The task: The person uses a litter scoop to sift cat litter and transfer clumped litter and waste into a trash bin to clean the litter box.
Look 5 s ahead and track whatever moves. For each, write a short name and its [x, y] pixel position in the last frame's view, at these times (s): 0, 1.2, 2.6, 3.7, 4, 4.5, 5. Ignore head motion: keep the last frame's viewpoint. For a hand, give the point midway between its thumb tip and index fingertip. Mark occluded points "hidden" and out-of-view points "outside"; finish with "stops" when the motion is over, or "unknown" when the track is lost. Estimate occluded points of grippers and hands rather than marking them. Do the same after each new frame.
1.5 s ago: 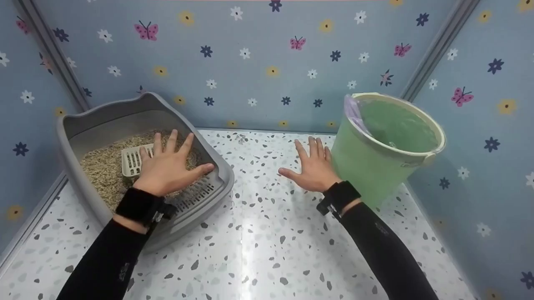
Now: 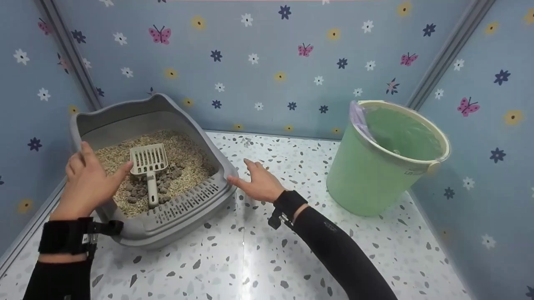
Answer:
gray litter box: [152, 171] [152, 170] [182, 172] [204, 174] [209, 175] stops
left hand: [100, 147] [90, 164] [125, 155] [151, 150] [156, 150] stops
right hand: [231, 163] [219, 165] [232, 163] [253, 176] [258, 180] [258, 169] [257, 167]

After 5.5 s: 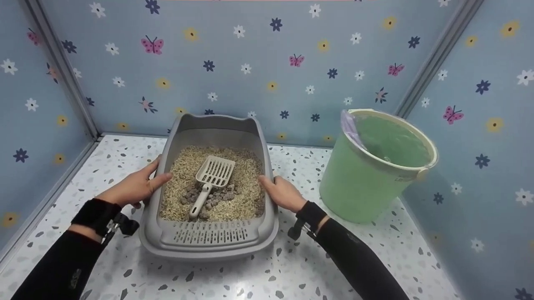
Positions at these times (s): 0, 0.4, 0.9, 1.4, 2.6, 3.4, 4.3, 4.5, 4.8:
gray litter box: [212, 187] [218, 187] [224, 188] stops
white slotted litter scoop: [213, 178] [213, 178] [213, 178] [213, 178] [213, 178] [214, 171] [215, 163] [219, 163] [226, 163]
left hand: [162, 160] [168, 161] [175, 162] [174, 163] [170, 179] stops
right hand: [258, 179] [264, 182] [270, 183] [270, 183] [249, 175] [208, 194] [228, 178] [238, 172] [251, 164]

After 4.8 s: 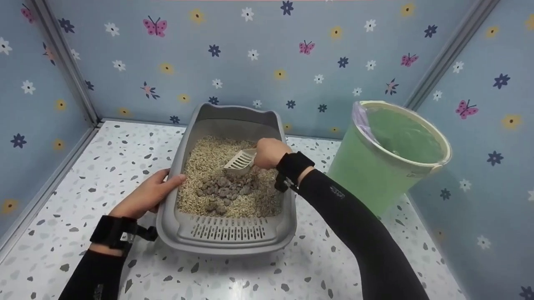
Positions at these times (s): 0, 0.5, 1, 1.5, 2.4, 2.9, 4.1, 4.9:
white slotted litter scoop: [244, 159] [266, 163] [269, 175] [259, 171] [215, 183] [210, 185] [207, 180] [209, 171]
gray litter clumps: [225, 188] [225, 188] [225, 188] [225, 188] [202, 182] [202, 183] [199, 178] [202, 169]
right hand: [258, 156] [273, 139] [267, 148] [260, 149] [226, 178] [218, 184] [216, 178] [217, 172]

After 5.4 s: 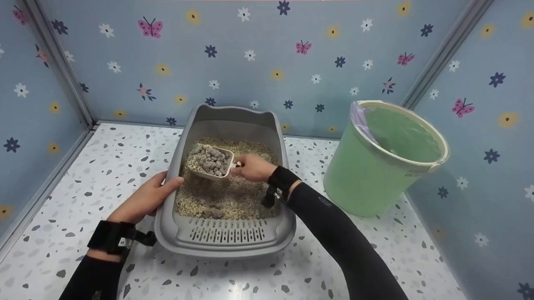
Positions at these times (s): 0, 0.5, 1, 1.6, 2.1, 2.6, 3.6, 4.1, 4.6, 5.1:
white slotted litter scoop: [216, 163] [227, 149] [232, 143] [237, 145] [239, 145] [258, 153] [262, 168] [251, 173] [255, 173] [261, 169]
gray litter clumps: [209, 160] [221, 147] [226, 139] [232, 141] [234, 142] [253, 149] [257, 166] [246, 170] [251, 172] [256, 168]
right hand: [229, 168] [241, 157] [245, 152] [251, 154] [252, 155] [269, 160] [273, 171] stops

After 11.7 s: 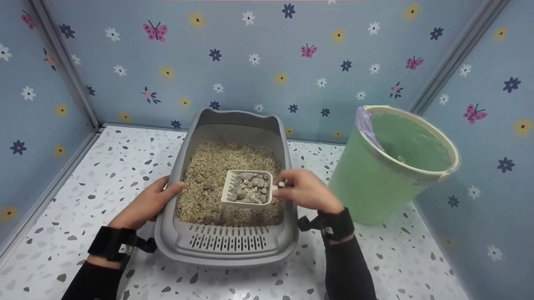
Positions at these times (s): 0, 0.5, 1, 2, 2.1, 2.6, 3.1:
white slotted litter scoop: hidden hidden hidden [261, 187] [263, 185] [289, 153] [342, 120]
gray litter clumps: hidden hidden hidden [257, 186] [259, 184] [285, 151] [337, 118]

